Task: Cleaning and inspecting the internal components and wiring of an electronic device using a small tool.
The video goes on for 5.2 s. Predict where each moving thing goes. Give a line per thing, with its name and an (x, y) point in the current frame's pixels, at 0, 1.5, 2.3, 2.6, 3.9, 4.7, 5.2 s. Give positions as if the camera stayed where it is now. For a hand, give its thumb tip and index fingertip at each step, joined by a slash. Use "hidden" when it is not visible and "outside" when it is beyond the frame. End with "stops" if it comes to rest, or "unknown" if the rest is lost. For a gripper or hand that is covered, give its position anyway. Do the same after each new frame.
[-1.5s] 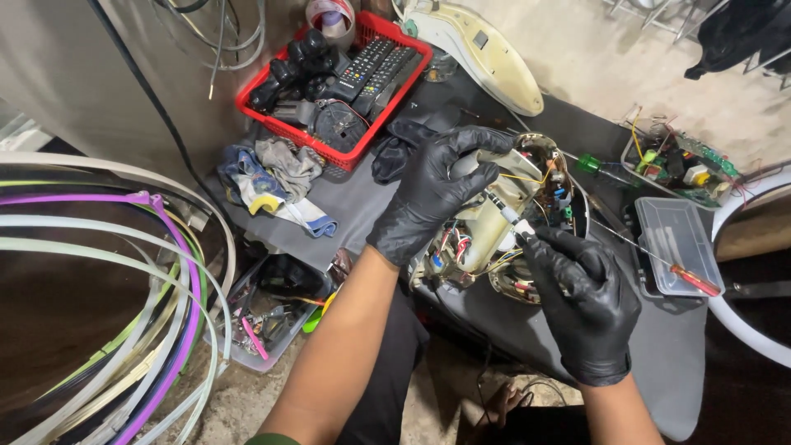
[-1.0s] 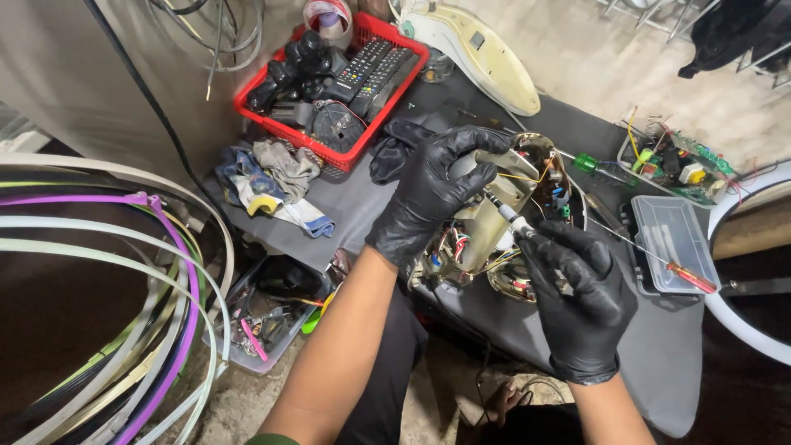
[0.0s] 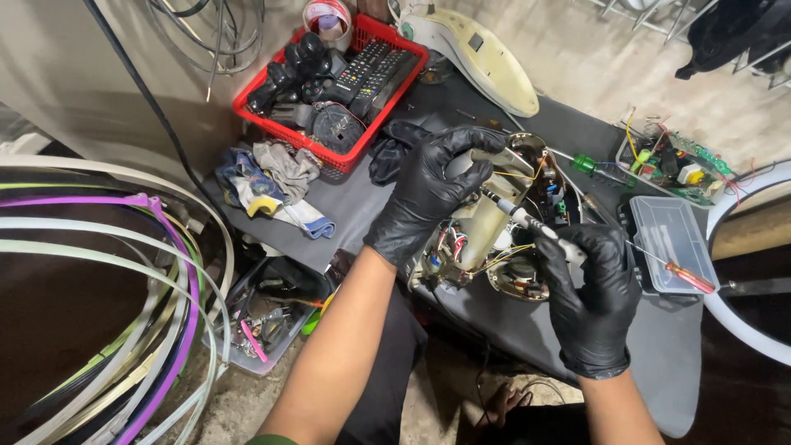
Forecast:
small white and black screwdriver: (524, 219) (518, 223) (559, 210) (587, 200) (603, 248) (652, 244) (668, 268)
beige radio back casing with battery compartment: (476, 222) (474, 221) (463, 212) (457, 206) (433, 191) stops
left hand: (493, 159)/(501, 143) (501, 161)/(502, 145) (468, 142)/(476, 127) (453, 139)/(459, 115) (585, 227)/(594, 196) (616, 261)/(601, 248) (624, 256)/(605, 238)
right hand: (549, 238)/(563, 240) (530, 237)/(541, 233) (583, 228)/(583, 216) (599, 219)/(596, 201) (615, 261)/(611, 252) (653, 256)/(647, 241) (634, 271)/(641, 285)

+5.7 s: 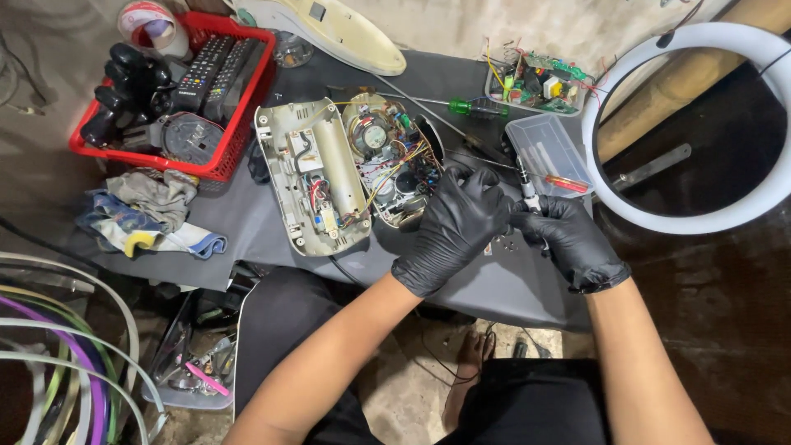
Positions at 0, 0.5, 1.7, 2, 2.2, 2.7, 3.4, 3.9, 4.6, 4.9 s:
small white and black screwdriver: (530, 198) (530, 216) (511, 193) (485, 164) (475, 149) (453, 147) (459, 154) (448, 158) (445, 184) (451, 188)
beige radio back casing with battery compartment: (311, 178) (311, 178) (311, 178) (311, 178) (311, 178) (321, 181) (328, 182) (330, 180) (295, 190) (293, 192)
radio front casing with circuit board and speakers: (392, 161) (392, 161) (392, 161) (392, 161) (392, 161) (394, 157) (404, 161) (389, 161) (378, 174) (379, 179)
left hand: (501, 205)/(482, 196) (499, 239)/(486, 234) (519, 268)/(503, 260) (447, 208)/(450, 201) (373, 132)/(368, 117) (354, 109)/(345, 89) (364, 115)/(353, 96) (357, 113)/(355, 96) (344, 122)/(341, 103) (347, 122)/(349, 111)
right hand: (512, 218)/(520, 222) (512, 230)/(519, 232) (494, 204)/(495, 211) (455, 172)/(466, 190) (444, 153)/(457, 175) (433, 152)/(447, 173) (447, 162)/(457, 179) (418, 157)/(427, 180) (426, 173)/(429, 171) (430, 174)/(438, 179)

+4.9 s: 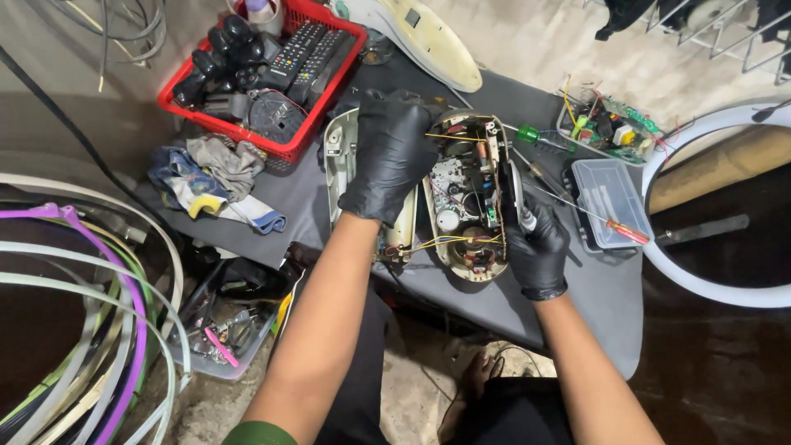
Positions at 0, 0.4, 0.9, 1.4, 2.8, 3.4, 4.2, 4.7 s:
small white and black screwdriver: (525, 216) (547, 202) (570, 169) (545, 161) (554, 166) (557, 167) (549, 212) (518, 236)
beige radio back casing with battery compartment: (370, 189) (375, 197) (378, 197) (382, 199) (393, 209) (386, 201) (393, 193) (393, 195)
radio front casing with circuit board and speakers: (467, 195) (476, 204) (477, 207) (479, 210) (483, 212) (480, 209) (477, 192) (476, 189)
left hand: (441, 134)/(446, 124) (452, 144)/(460, 128) (453, 141)/(468, 128) (471, 151)/(467, 135) (498, 171)/(484, 127) (452, 163)/(466, 113) (466, 148)/(462, 101) (465, 144)/(450, 105)
right hand: (507, 198)/(514, 205) (508, 219)/(520, 209) (540, 168)/(540, 156) (513, 155)/(515, 171) (526, 169)/(521, 182) (524, 162)/(520, 171) (503, 225)/(517, 236) (506, 246)/(510, 265)

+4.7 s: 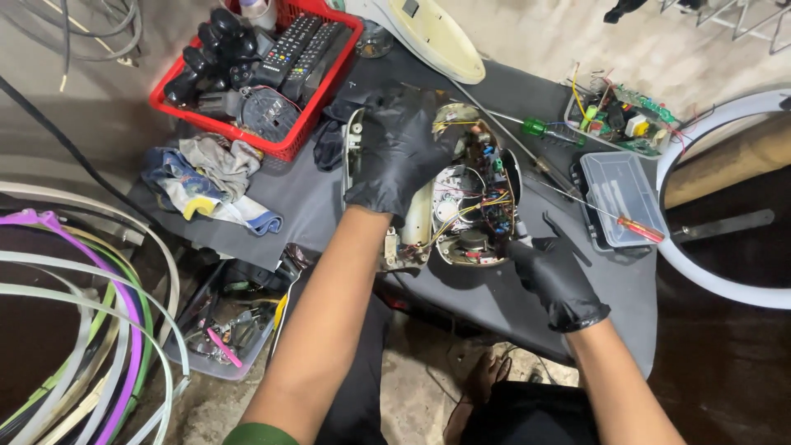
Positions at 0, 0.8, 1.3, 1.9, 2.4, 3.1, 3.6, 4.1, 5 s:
small white and black screwdriver: (522, 232) (563, 195) (559, 192) (562, 220) (534, 255) (572, 188) (568, 190) (603, 165) (554, 164)
beige radio back casing with battery compartment: (389, 192) (400, 224) (416, 237) (441, 247) (452, 258) (495, 244) (501, 245) (518, 221) (507, 228)
radio front casing with circuit board and speakers: (476, 184) (472, 184) (471, 176) (475, 175) (464, 169) (426, 189) (423, 194) (429, 198) (423, 199)
left hand: (463, 136)/(448, 95) (421, 135)/(399, 114) (415, 155)/(403, 162) (443, 168)/(451, 128) (427, 162)/(424, 131) (430, 147)/(403, 131) (399, 124)/(413, 131) (378, 130)/(400, 136) (451, 151)/(421, 142)
right hand: (509, 243)/(514, 263) (540, 200)/(546, 227) (539, 195)/(539, 222) (507, 227)/(524, 241) (515, 266)/(549, 300) (539, 188)/(546, 214) (544, 198)/(558, 214) (580, 177)/(587, 202) (538, 179)/(539, 176)

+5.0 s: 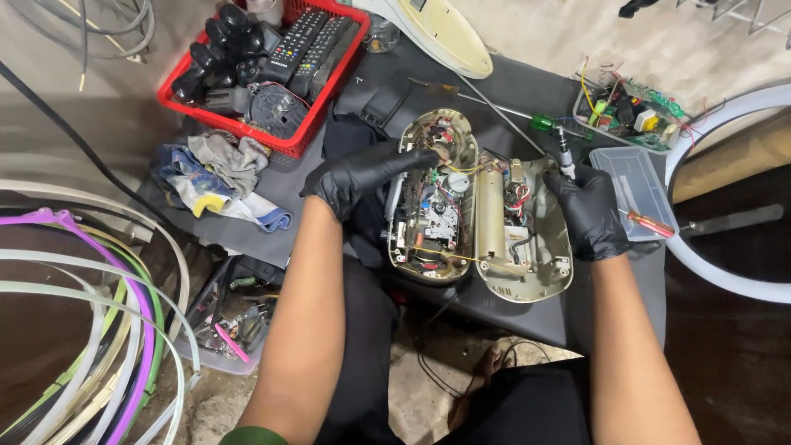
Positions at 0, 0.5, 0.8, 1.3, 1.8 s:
small white and black screwdriver: (566, 163) (594, 172) (622, 210) (623, 268) (613, 263)
beige radio back casing with battery compartment: (522, 229) (530, 225) (542, 229) stops
left hand: (469, 152)/(434, 141) (465, 130)/(431, 92) (570, 208)/(560, 174) (578, 294)/(581, 281) (564, 279)/(570, 281)
right hand: (550, 178)/(550, 175) (571, 168)/(566, 183) (600, 220)/(595, 230) (577, 281)/(588, 278) (580, 273)/(578, 268)

